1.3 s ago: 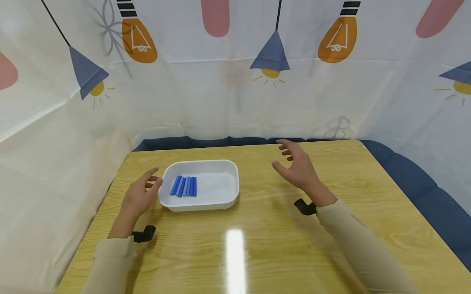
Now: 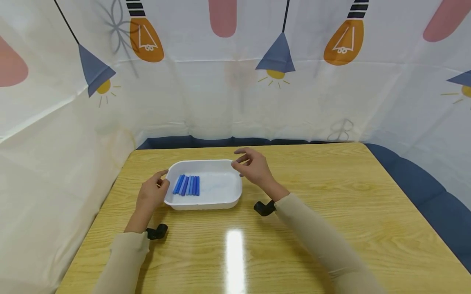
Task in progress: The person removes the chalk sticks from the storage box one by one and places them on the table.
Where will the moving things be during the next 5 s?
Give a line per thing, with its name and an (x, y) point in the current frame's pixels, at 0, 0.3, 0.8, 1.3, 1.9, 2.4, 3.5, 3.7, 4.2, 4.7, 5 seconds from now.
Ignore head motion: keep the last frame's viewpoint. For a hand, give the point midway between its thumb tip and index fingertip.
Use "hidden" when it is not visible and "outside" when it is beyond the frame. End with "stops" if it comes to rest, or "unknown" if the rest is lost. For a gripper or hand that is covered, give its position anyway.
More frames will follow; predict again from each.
right hand: (233, 159) (216, 164) (199, 168) (192, 172) (195, 178) (196, 181) (196, 183) (196, 184) (195, 182) (194, 180) (197, 176)

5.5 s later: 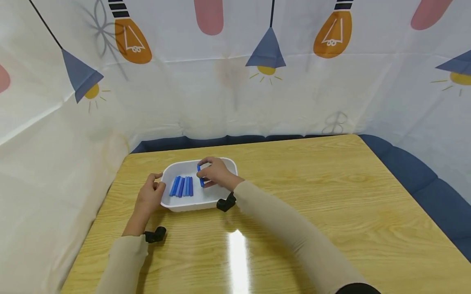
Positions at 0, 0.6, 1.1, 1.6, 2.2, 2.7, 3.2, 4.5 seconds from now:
blue chalk stick: (200, 176) (208, 170) (218, 163) (231, 156) (249, 155) (259, 156) (269, 159) (274, 167)
right hand: (196, 172) (204, 165) (215, 157) (228, 151) (245, 148) (257, 150) (266, 154) (274, 163)

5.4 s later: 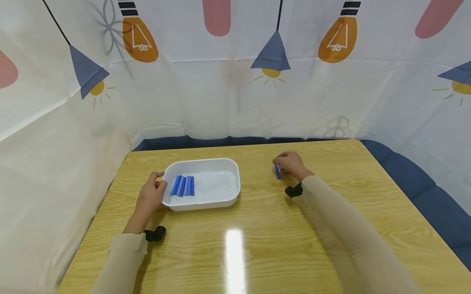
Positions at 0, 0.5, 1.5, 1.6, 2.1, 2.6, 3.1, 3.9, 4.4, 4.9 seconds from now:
right hand: (276, 161) (272, 155) (248, 151) (244, 151) (228, 156) (212, 162) (198, 166) (185, 167) (185, 171) (188, 173)

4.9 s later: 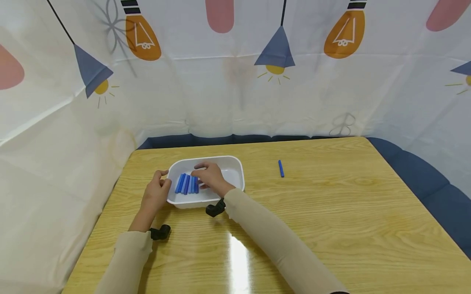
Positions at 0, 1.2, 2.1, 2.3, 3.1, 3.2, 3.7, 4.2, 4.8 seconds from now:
right hand: (191, 171) (194, 178) (192, 181) (193, 181) (192, 182) (191, 183) (192, 179) (189, 177) (190, 172)

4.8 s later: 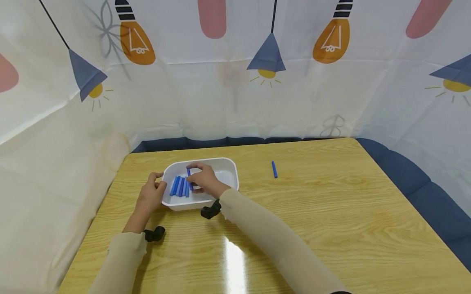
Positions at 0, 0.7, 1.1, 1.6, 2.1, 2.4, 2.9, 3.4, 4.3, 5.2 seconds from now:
dark blue chalk stick: (190, 179) (194, 172) (200, 167) (212, 165) (230, 161) (238, 159) (243, 159) (249, 158) (265, 156) (280, 159)
right hand: (184, 174) (190, 167) (197, 161) (208, 160) (227, 155) (235, 153) (240, 153) (245, 152) (262, 150) (279, 153)

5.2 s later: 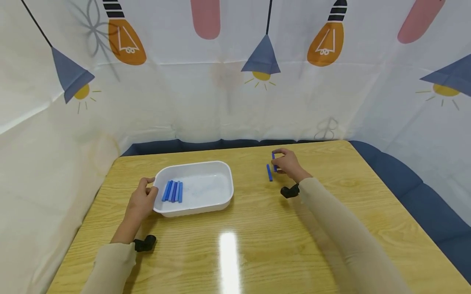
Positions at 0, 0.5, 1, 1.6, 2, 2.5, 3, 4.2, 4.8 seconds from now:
dark blue chalk stick: (274, 162) (276, 166) (275, 169) stops
right hand: (274, 156) (275, 162) (274, 165) (273, 167) (273, 165) (271, 158) (267, 155) (237, 154) (220, 158)

